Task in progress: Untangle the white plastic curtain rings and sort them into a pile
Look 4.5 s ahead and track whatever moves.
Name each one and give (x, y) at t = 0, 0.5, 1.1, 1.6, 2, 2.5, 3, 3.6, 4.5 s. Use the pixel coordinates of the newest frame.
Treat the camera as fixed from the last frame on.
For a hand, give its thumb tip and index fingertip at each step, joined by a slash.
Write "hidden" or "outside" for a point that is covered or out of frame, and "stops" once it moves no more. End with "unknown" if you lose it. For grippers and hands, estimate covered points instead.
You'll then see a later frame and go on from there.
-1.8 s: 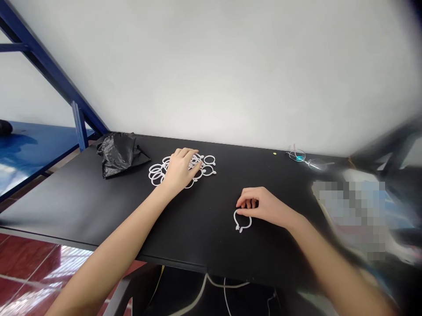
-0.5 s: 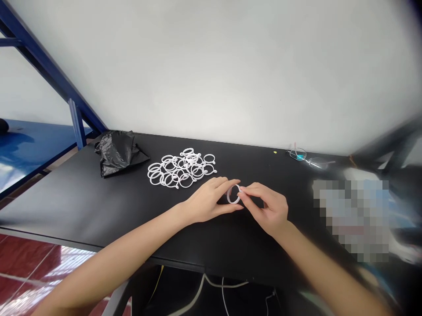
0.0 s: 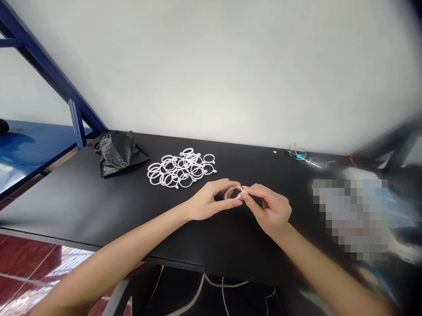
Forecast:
pile of white curtain rings: (181, 169) (181, 169) (181, 169) (185, 165) (185, 165) (217, 180) (226, 190) stops
left hand: (242, 201)/(244, 193) (240, 197)/(243, 190) (198, 168)/(197, 157) (177, 184)/(174, 152) (187, 184)/(190, 152) (222, 197)/(226, 167) (227, 206)/(227, 171) (200, 202)/(218, 186) (200, 185)/(210, 193)
right hand: (244, 195)/(241, 192) (246, 192)/(236, 188) (254, 189)/(251, 172) (203, 185)/(211, 151) (186, 180)/(189, 152) (220, 191)/(222, 169) (233, 204)/(232, 176) (234, 199)/(232, 195) (226, 204)/(225, 197)

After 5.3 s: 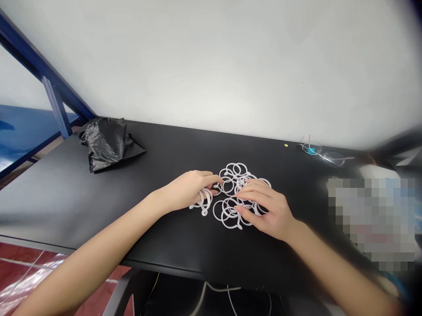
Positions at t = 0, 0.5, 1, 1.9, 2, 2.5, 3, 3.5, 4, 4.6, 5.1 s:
bunch of white curtain rings: (203, 201) (209, 193) (203, 199) (222, 200) (222, 201) (194, 196) (199, 191) (205, 192) (204, 192) (207, 189) (201, 191)
left hand: (216, 190)/(221, 188) (211, 189)/(212, 192) (201, 195)/(209, 201) (226, 196)/(237, 190) (223, 193)/(234, 194) (217, 191)/(202, 190) (198, 181)/(205, 185) (217, 181)/(217, 180) (221, 181)/(219, 176) (214, 181)/(217, 175) (215, 177)/(213, 183)
right hand: (238, 206)/(235, 201) (239, 204)/(237, 201) (238, 204)/(238, 200) (246, 214)/(234, 202) (246, 214)/(238, 198) (247, 210)/(243, 194) (249, 209)/(244, 195) (226, 168)/(221, 166) (220, 166)/(218, 167) (230, 167)/(220, 170) (226, 166)/(222, 167)

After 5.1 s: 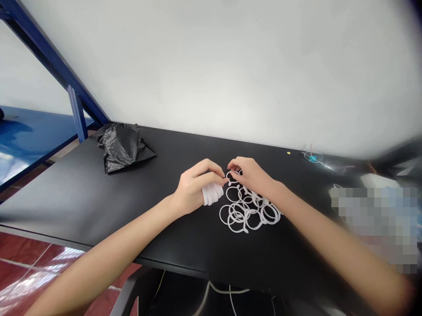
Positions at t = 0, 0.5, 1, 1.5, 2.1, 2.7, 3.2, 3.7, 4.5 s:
bunch of white curtain rings: (212, 193) (214, 197) (216, 204) (214, 193) (217, 188) (216, 200) (223, 197) (215, 188) (219, 193)
left hand: (225, 181)/(223, 186) (234, 187)/(231, 173) (234, 195)/(235, 184) (226, 174)/(239, 174) (233, 187)/(244, 190) (236, 189)/(243, 177) (230, 199)/(234, 186) (229, 200)/(231, 187) (223, 194)/(229, 181)
right hand: (232, 172)/(228, 173) (241, 168)/(239, 172) (241, 195)/(233, 196) (245, 192)/(242, 183) (218, 213)/(225, 187) (210, 221)/(212, 209) (214, 220)/(220, 214) (212, 210)/(202, 210) (207, 201)/(208, 212)

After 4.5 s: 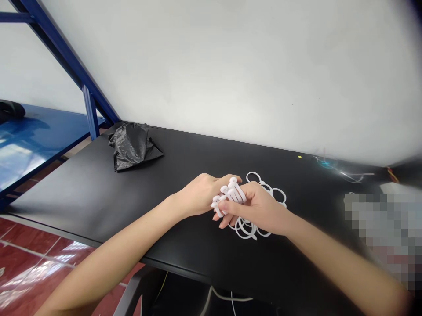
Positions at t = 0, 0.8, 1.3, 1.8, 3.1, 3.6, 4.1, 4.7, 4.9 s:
bunch of white curtain rings: (228, 197) (225, 193) (225, 190) (227, 186) (233, 194) (237, 189) (228, 187) (203, 166) (206, 168)
left hand: (230, 198)/(237, 184) (231, 197)/(238, 186) (227, 193)/(212, 196) (226, 192)/(217, 202) (227, 187)/(234, 180) (227, 181)/(214, 196) (234, 187)/(236, 183) (198, 166)/(208, 157) (187, 163)/(198, 154)
right hand: (216, 205)/(216, 216) (221, 212)/(218, 218) (219, 207)/(220, 215) (222, 202)/(223, 213) (229, 199)/(224, 213) (236, 193)/(229, 216) (230, 193)/(222, 203) (268, 148)/(261, 156) (269, 151)/(265, 159)

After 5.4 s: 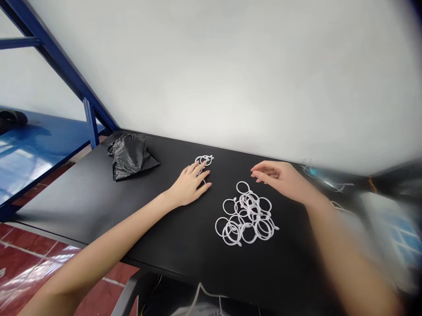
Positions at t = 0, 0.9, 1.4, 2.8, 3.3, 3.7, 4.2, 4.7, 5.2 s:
bunch of white curtain rings: (202, 165) (189, 172) stops
bunch of white curtain rings: hidden hidden (226, 209) (216, 196) (210, 196) (214, 185) (240, 178) (236, 177) (233, 176)
left hand: (209, 185)/(209, 172) (227, 224)/(241, 216) (229, 207)/(235, 206) (219, 193)/(223, 188) (220, 186)/(227, 186) (230, 177)/(247, 169) (273, 178)/(283, 173) (262, 167)/(276, 150) (263, 175)/(276, 158)
right hand: (253, 174)/(252, 176) (254, 204)/(244, 197) (250, 196)/(248, 198) (240, 185)/(234, 184) (222, 215)/(219, 221) (238, 201)/(237, 204) (256, 188)/(257, 176) (246, 191)/(252, 163) (240, 200)/(250, 161)

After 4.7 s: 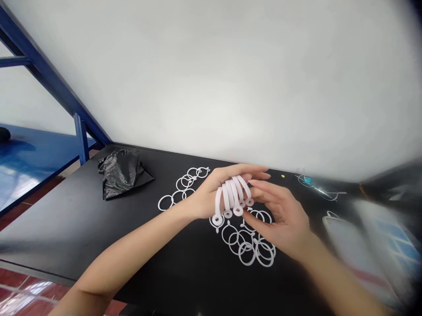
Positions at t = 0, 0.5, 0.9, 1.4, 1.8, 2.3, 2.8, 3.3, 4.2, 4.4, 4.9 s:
bunch of white curtain rings: (232, 197) (229, 197) (231, 201) (231, 198) (234, 203) (234, 202) (235, 203) (238, 203) (230, 195) (232, 193) (243, 193)
left hand: (258, 188)/(271, 169) (259, 197)/(271, 177) (260, 196)/(274, 179) (255, 188)/(265, 187) (262, 203)/(272, 190) (263, 204)/(274, 196) (266, 204)/(271, 193) (261, 208)/(271, 194) (252, 185)/(258, 181) (252, 183)/(262, 182) (246, 193)/(260, 191)
right hand: (243, 211)/(248, 184) (238, 222)/(246, 182) (238, 210)/(243, 181) (242, 223)/(236, 183) (242, 213)/(234, 195) (239, 212)/(237, 213) (230, 215)/(227, 198) (233, 212)/(231, 203) (225, 213)/(232, 201) (224, 212)/(228, 203) (234, 212)/(234, 207)

